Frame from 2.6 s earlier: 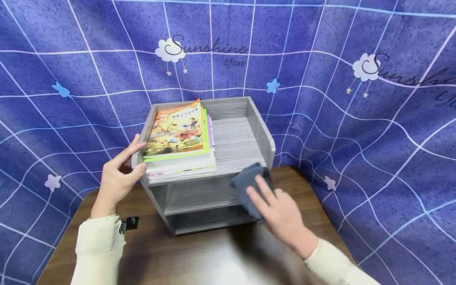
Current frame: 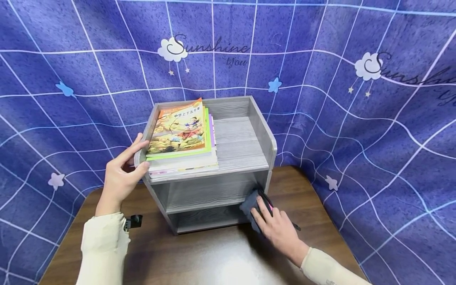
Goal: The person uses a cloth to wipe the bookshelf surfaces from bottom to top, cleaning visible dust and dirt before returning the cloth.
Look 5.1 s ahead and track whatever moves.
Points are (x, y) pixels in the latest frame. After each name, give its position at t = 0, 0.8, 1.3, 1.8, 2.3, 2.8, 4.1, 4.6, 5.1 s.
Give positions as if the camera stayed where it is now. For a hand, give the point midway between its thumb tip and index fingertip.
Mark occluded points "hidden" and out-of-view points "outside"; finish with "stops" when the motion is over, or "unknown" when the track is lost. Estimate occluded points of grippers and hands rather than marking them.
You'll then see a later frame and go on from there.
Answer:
dark gray and pink cloth: (254, 208) (172, 213) (195, 210) (238, 206) (248, 209) (197, 237) (192, 229) (227, 224) (248, 223)
right hand: (253, 216) (169, 220) (194, 218) (237, 213) (244, 219) (195, 244) (190, 239) (223, 232) (244, 229)

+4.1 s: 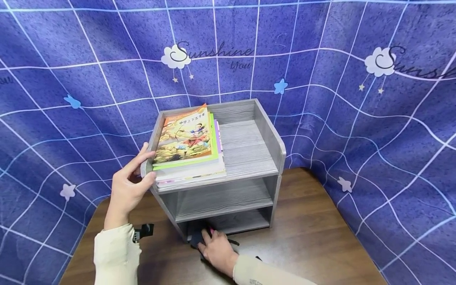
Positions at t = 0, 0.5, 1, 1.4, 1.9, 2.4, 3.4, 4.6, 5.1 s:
dark gray and pink cloth: (201, 236) (236, 230) (258, 228) (199, 241) (194, 240) (235, 233) hidden (227, 262) (147, 242)
left hand: (149, 164) (148, 163) (149, 163) (149, 163) (148, 164) (147, 163) (148, 162) (212, 258) (145, 232)
right hand: (200, 246) (233, 239) (254, 235) (199, 247) (194, 250) (232, 242) unknown

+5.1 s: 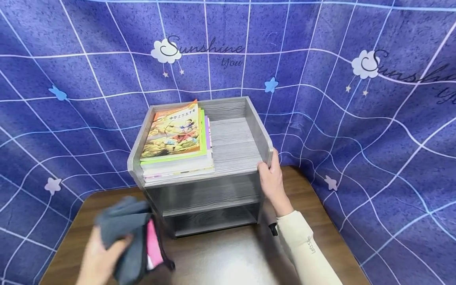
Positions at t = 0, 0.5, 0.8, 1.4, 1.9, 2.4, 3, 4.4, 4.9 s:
dark gray and pink cloth: (133, 237) (140, 191) (144, 161) (140, 168) (140, 172) (144, 186) (153, 206) (160, 238) (158, 228)

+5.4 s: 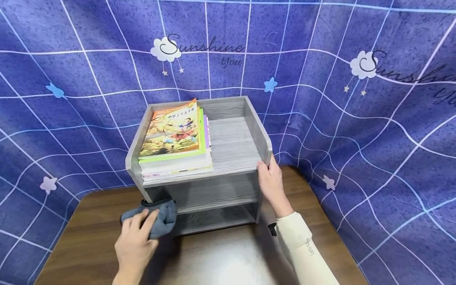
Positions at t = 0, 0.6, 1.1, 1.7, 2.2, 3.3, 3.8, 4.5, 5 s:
dark gray and pink cloth: (155, 218) (162, 227) (174, 241) (215, 260) (218, 259) (201, 265) (205, 264) (197, 264) (218, 260)
left hand: (149, 220) (152, 233) (163, 246) (207, 252) (212, 249) (168, 256) (193, 259) (217, 255) (246, 265)

